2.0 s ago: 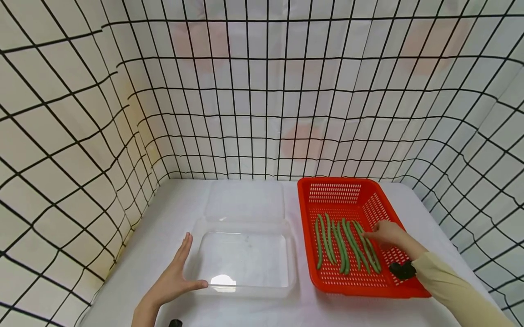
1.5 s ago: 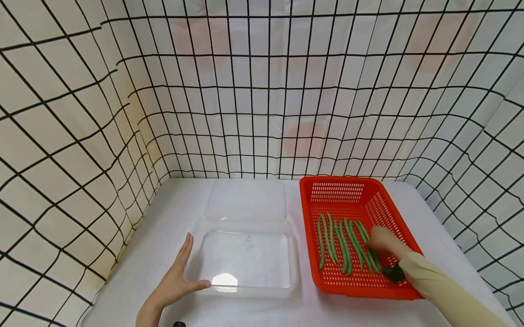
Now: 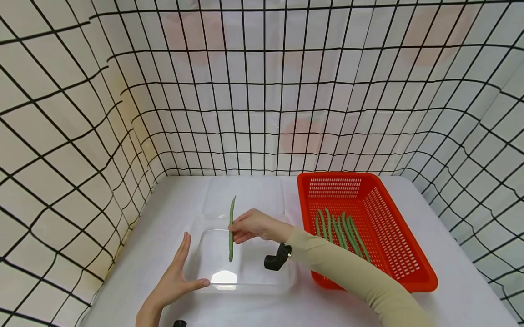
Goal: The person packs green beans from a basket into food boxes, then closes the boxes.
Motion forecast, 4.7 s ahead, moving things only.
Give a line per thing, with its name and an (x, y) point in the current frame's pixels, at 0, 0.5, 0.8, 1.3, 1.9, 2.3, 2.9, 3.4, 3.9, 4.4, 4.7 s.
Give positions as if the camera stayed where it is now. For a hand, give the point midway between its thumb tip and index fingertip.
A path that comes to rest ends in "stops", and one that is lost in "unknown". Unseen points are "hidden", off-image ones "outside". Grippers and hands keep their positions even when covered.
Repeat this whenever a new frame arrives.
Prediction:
green bean: (231, 229) (220, 252) (216, 256) stops
green bean: (359, 240) (359, 240) (359, 240) (359, 240) (359, 240) (361, 242) (359, 241) (340, 216) (277, 215) (234, 238) (228, 242)
right hand: (233, 231) (223, 254) (227, 252) (273, 212) (363, 230) (357, 240) (356, 239) (337, 212) (276, 212) (234, 236) (228, 241)

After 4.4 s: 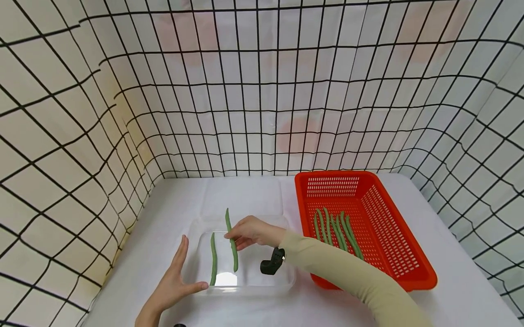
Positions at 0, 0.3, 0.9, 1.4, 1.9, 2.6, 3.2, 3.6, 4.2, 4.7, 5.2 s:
green bean: (232, 240) (226, 244) (225, 258) stops
green bean: (353, 239) (353, 239) (353, 239) (353, 239) (353, 239) (354, 241) (349, 240) (348, 235) (293, 218) (251, 241) (237, 253)
right hand: (231, 238) (226, 243) (232, 243) (287, 211) (352, 224) (353, 239) (348, 239) (346, 228) (295, 213) (253, 236) (240, 250)

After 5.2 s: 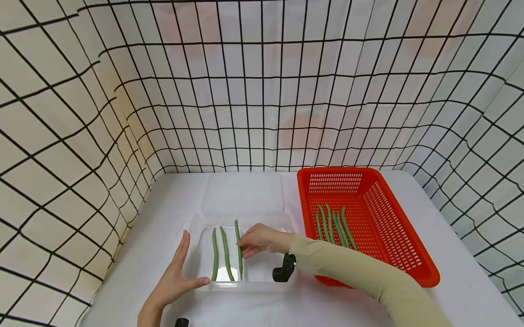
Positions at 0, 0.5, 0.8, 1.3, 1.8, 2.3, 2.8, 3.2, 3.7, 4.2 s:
green bean: (347, 231) (347, 231) (347, 231) (347, 231) (347, 231) (347, 233) (346, 230) (332, 216) (294, 212) (253, 237)
right hand: (242, 246) (249, 238) (266, 219) (330, 216) (359, 231) (345, 236) (345, 229) (333, 216) (294, 212) (255, 236)

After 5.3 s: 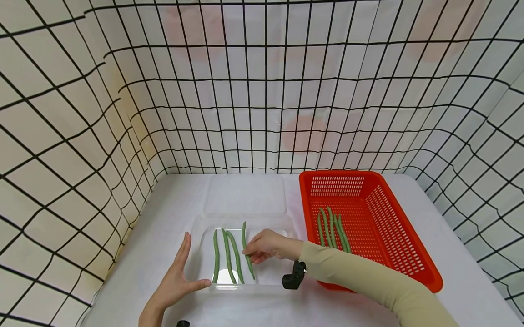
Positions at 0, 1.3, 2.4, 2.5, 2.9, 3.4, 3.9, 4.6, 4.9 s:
green bean: (345, 238) (345, 238) (344, 243) (343, 243) (346, 233) (329, 223) (284, 226) (253, 251) (253, 258)
right hand: (249, 252) (341, 221) (340, 238) (340, 238) (344, 225) (326, 212) (283, 219) (253, 243) (255, 244)

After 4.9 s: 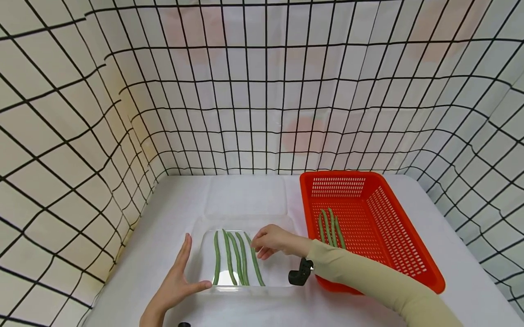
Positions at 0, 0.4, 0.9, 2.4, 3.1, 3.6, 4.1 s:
green bean: (341, 238) (341, 238) (341, 238) (337, 243) (328, 223) (292, 219) (263, 241)
right hand: (256, 245) (266, 234) (316, 217) (335, 236) (328, 215) (292, 212) (263, 232)

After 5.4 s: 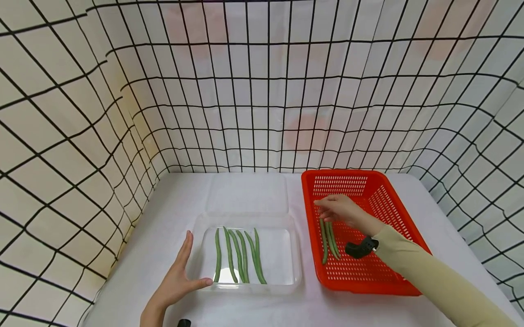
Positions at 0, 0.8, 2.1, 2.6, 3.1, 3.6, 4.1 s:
green bean: (332, 233) (331, 232) (334, 225) (322, 217) (284, 228) (267, 245) (267, 256)
right hand: (319, 206) (334, 233) (336, 224) (324, 217) (286, 230) (269, 248) (272, 247)

